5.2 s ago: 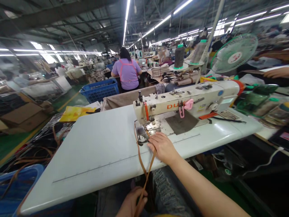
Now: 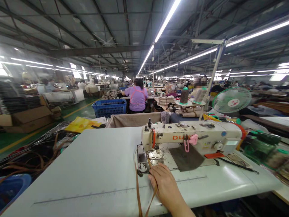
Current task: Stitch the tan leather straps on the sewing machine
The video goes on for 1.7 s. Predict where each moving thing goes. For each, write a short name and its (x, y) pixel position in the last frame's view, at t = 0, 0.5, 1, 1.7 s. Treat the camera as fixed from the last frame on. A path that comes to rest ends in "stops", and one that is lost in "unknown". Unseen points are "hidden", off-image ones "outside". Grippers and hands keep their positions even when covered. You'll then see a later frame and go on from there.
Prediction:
tan leather strap: (138, 190) (139, 195) (142, 195) (142, 194)

